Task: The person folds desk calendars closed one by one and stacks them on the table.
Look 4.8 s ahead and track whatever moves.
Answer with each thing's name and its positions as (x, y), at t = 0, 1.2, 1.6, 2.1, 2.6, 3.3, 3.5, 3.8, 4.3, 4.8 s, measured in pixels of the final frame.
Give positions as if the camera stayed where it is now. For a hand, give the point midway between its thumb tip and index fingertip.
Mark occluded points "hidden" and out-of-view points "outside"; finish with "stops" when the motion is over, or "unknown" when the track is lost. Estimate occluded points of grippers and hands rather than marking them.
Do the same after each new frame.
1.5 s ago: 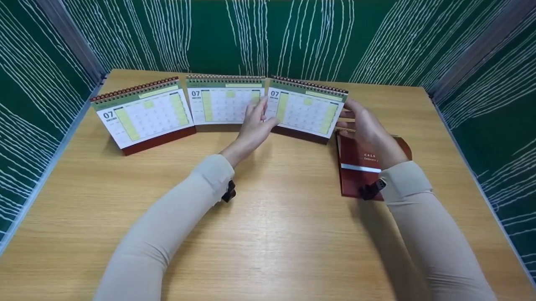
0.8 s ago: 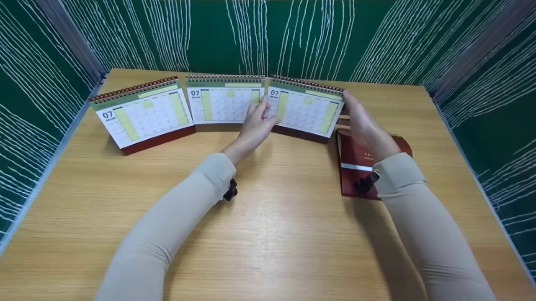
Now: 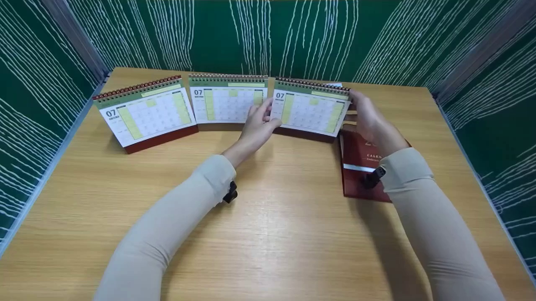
right hand: (354, 93) (361, 77) (365, 72) (371, 71) (374, 71) (373, 78) (371, 82) (367, 90) (365, 94) (363, 102)

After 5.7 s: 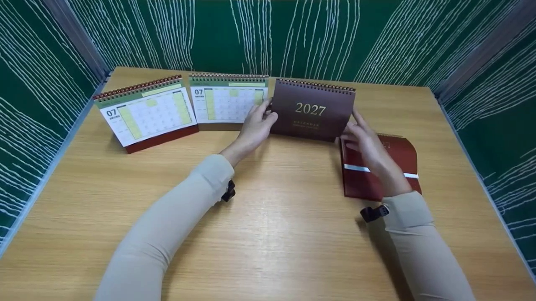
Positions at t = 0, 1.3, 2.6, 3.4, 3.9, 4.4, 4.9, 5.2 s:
dark brown 2027 desk calendar: (311, 110) (312, 113) (311, 122) (297, 130) (287, 136) (284, 141) stops
left hand: (284, 103) (285, 99) (282, 107) (266, 113) (257, 119) (255, 123) (254, 126) (254, 128)
right hand: (363, 111) (359, 100) (357, 109) (347, 112) (335, 116) (329, 122) stops

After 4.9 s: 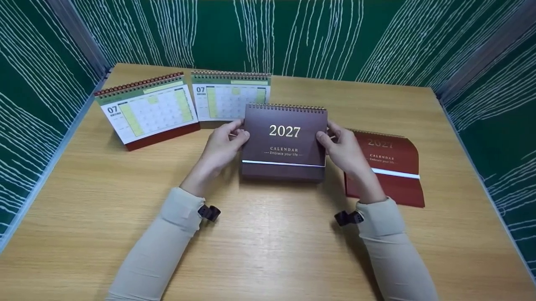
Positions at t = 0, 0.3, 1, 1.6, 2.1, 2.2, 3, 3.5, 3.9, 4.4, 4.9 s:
dark brown 2027 desk calendar: (285, 142) (284, 143) (283, 147) (282, 150) (281, 154) (282, 154) (281, 160) (282, 162) stops
left hand: (256, 124) (256, 126) (256, 127) (257, 130) (259, 133) (260, 134) (263, 139) stops
right hand: (328, 124) (328, 123) (328, 125) (327, 130) (327, 134) (327, 134) (325, 138) (326, 141) (326, 142) (324, 144) (322, 145)

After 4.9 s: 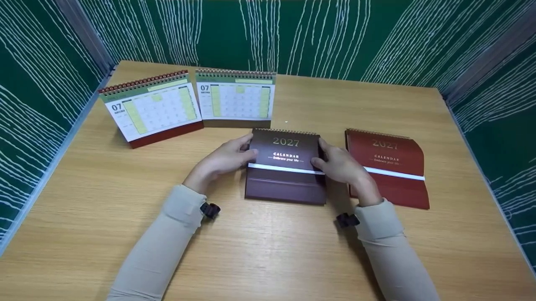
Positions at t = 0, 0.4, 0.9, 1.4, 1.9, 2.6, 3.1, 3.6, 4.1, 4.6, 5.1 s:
left hand: (266, 139) (266, 136) (269, 125) (278, 133) (283, 139) unknown
right hand: (327, 145) (329, 139) (323, 119) (308, 128) (305, 138) (303, 143) (302, 145) (302, 145) (301, 145) (302, 146) (310, 153)

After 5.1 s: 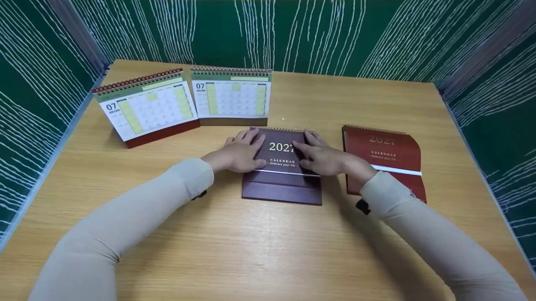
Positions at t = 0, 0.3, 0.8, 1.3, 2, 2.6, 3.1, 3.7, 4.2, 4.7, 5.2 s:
dark brown 2027 desk calendar: (282, 165) (283, 166) (283, 166) (283, 166) (283, 166) (283, 165) (283, 164) (283, 161) (292, 155) (314, 147) (354, 146)
left hand: (277, 145) (267, 140) (255, 138) (252, 143) (258, 146) (259, 146) (260, 146) (262, 145) (267, 141) (287, 131) (325, 130)
right hand: (307, 150) (317, 143) (335, 136) (338, 146) (332, 150) (330, 148) (329, 150) (330, 143) (338, 137) (362, 128) (401, 127)

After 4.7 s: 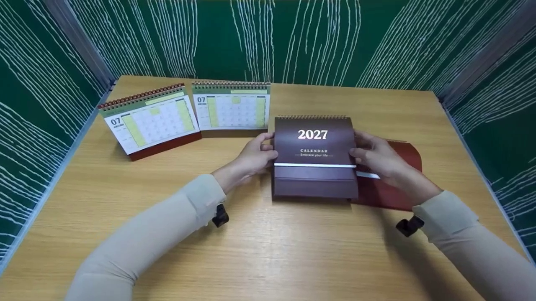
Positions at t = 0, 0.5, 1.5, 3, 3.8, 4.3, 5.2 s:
dark brown 2027 desk calendar: (314, 157) (354, 155) (390, 165) (385, 171) stops
left hand: (287, 142) (324, 140) (361, 149) (358, 155) (358, 156) (338, 148) (246, 112)
right hand: (361, 137) (400, 136) (436, 148) (430, 156) (430, 157) (428, 146) (380, 121)

